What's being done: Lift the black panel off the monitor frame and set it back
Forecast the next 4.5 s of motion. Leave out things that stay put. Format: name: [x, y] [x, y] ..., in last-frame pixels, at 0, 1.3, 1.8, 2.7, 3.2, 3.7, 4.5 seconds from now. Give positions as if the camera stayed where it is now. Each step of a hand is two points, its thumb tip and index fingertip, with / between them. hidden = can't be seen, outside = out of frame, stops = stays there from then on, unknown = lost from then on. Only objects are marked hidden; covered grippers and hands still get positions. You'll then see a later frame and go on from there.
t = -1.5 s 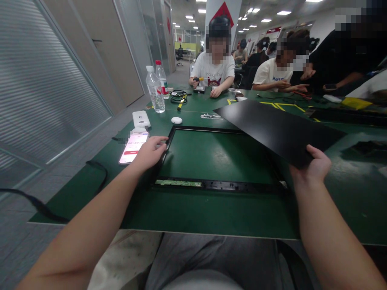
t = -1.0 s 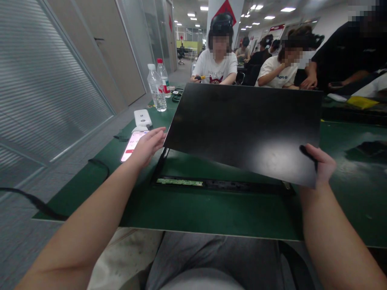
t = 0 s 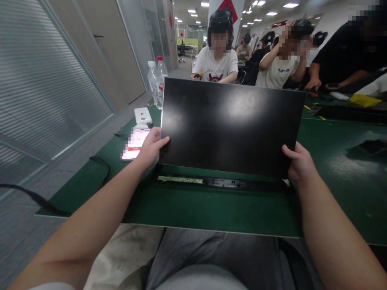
black flat display panel: [230, 127] [224, 141] stops
left hand: [170, 139]/[164, 135] [179, 149]/[171, 140] stops
right hand: [279, 147]/[283, 141] [272, 152]/[272, 147] [271, 151]/[272, 147] [269, 152]/[271, 147] stops

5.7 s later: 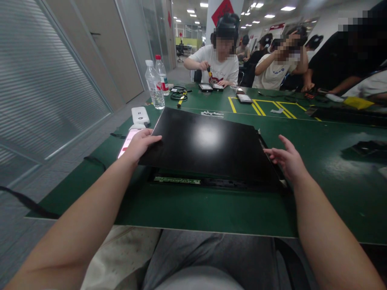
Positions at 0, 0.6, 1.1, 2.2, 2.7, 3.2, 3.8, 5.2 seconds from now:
black flat display panel: [207, 147] [213, 150] stops
left hand: [163, 138]/[158, 136] [175, 146]/[170, 141] [176, 147]/[172, 144] [174, 147]/[173, 139] stops
right hand: [270, 151]/[277, 136] [272, 150]/[277, 141] [267, 153]/[270, 145] [266, 154]/[267, 148] [267, 154]/[267, 149] [267, 153]/[267, 149] [267, 153]/[267, 151] [269, 154]/[267, 153]

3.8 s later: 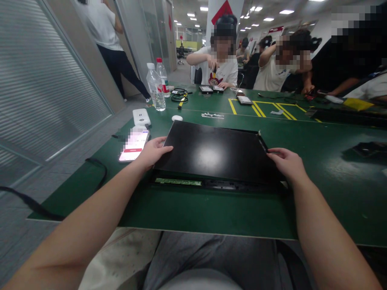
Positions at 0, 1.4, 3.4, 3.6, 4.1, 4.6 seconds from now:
left hand: [174, 149]/[173, 139] [174, 147]/[172, 139] [173, 175]/[180, 152] stops

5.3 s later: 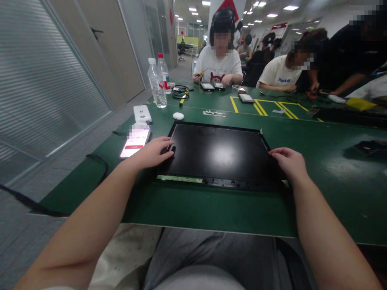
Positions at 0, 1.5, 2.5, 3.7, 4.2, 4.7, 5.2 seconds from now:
left hand: [175, 153]/[176, 145] [174, 155]/[175, 145] [172, 173]/[180, 151] [166, 150]/[172, 145] stops

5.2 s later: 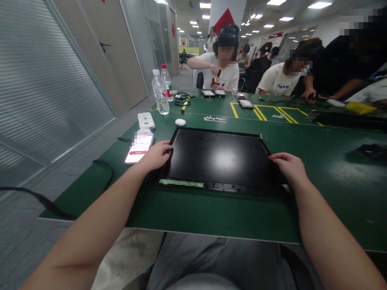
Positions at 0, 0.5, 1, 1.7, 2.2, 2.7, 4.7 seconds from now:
left hand: [168, 154]/[174, 149] [168, 154]/[170, 150] [168, 145]/[173, 143] [175, 146]/[170, 137] [175, 143]/[175, 141] [173, 140]/[175, 137] [176, 154]/[179, 148]

